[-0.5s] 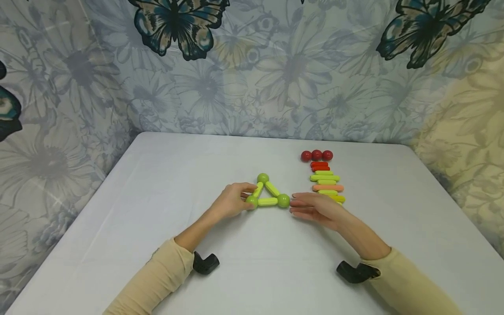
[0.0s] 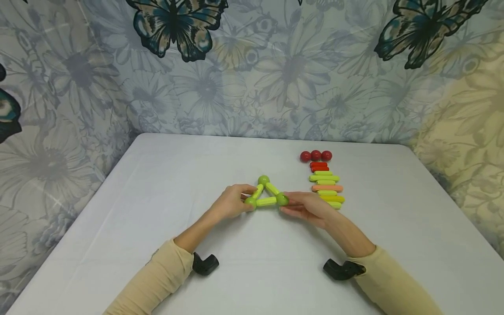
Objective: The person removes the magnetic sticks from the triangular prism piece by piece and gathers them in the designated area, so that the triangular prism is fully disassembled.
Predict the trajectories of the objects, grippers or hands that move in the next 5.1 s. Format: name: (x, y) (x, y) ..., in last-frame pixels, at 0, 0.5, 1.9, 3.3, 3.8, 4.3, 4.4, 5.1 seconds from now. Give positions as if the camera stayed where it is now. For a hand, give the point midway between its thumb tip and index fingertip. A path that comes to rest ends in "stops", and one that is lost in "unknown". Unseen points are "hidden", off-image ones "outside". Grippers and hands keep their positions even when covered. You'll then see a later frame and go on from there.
green magnetic ball: (282, 199) (280, 200) (283, 194) (304, 178) (336, 165) (343, 161) (342, 161) (338, 156)
right hand: (292, 195) (287, 199) (290, 193) (314, 174) (346, 162) (352, 158) (354, 158) (349, 154)

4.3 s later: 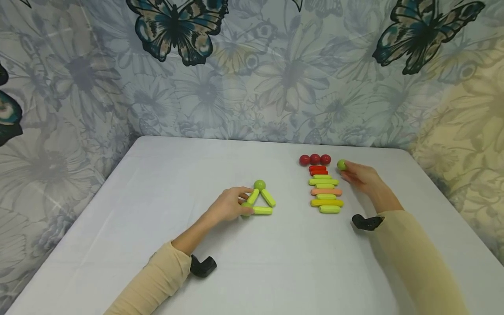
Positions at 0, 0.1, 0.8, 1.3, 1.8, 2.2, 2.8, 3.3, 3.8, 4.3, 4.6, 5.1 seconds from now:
right hand: (351, 162) (353, 162) (348, 158) (348, 157) (350, 155) (350, 156) (354, 155) (353, 155) (355, 147) (333, 151) (312, 167) (291, 185)

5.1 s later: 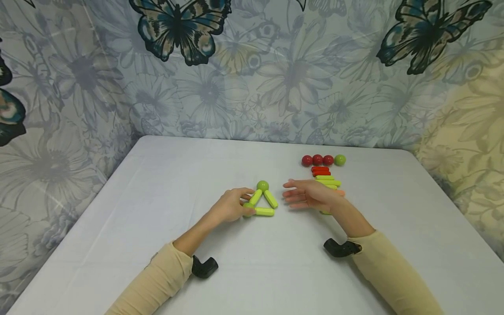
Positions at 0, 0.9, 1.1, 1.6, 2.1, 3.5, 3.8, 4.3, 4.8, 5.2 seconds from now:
short lime green magnetic stick: (271, 199) (272, 198) (272, 198) (273, 200) (280, 200) (312, 218) (319, 224) (327, 223) (333, 219) (334, 217)
right hand: (293, 185) (277, 195) (274, 194) (274, 195) (283, 193) (322, 214) (329, 221) (339, 222) (344, 219) (348, 217)

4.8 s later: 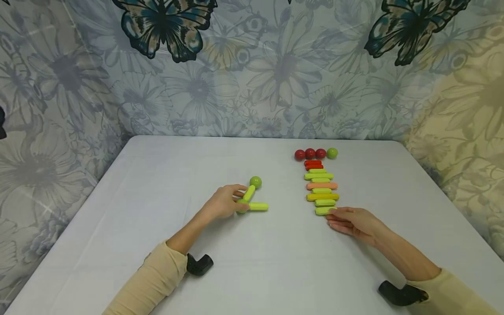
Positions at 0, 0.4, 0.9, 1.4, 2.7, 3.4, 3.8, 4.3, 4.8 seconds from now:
short lime green magnetic stick: (257, 207) (257, 207) (257, 207) (257, 207) (257, 207) (257, 206) (262, 203) (271, 204) (283, 212)
right hand: (337, 211) (341, 209) (347, 203) (320, 195) (265, 204) (260, 204) (265, 204) (274, 202) (286, 207)

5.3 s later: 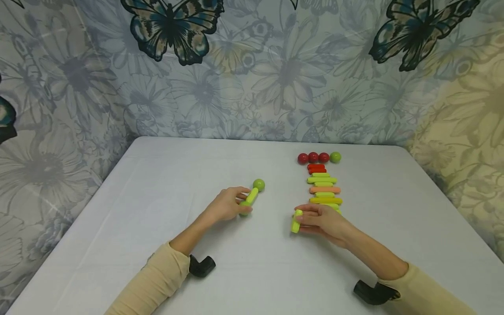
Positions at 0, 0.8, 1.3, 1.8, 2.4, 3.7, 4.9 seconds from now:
short lime green magnetic stick: (297, 221) (317, 223) (327, 221) (332, 220) (331, 219) hidden hidden
right hand: (304, 214) (331, 219) (341, 221) (348, 222) (344, 220) (298, 194) (273, 178)

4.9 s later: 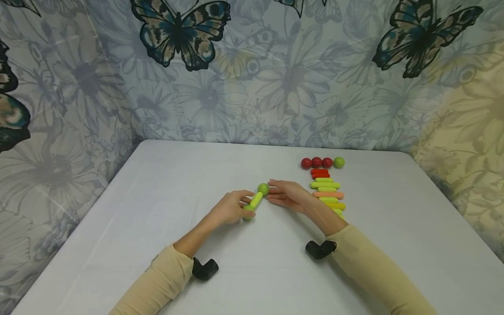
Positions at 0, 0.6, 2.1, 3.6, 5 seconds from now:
green magnetic ball: (263, 189) (264, 184) (264, 183) (326, 163) (350, 165)
right hand: (277, 182) (270, 182) (270, 182) (337, 160) (361, 162)

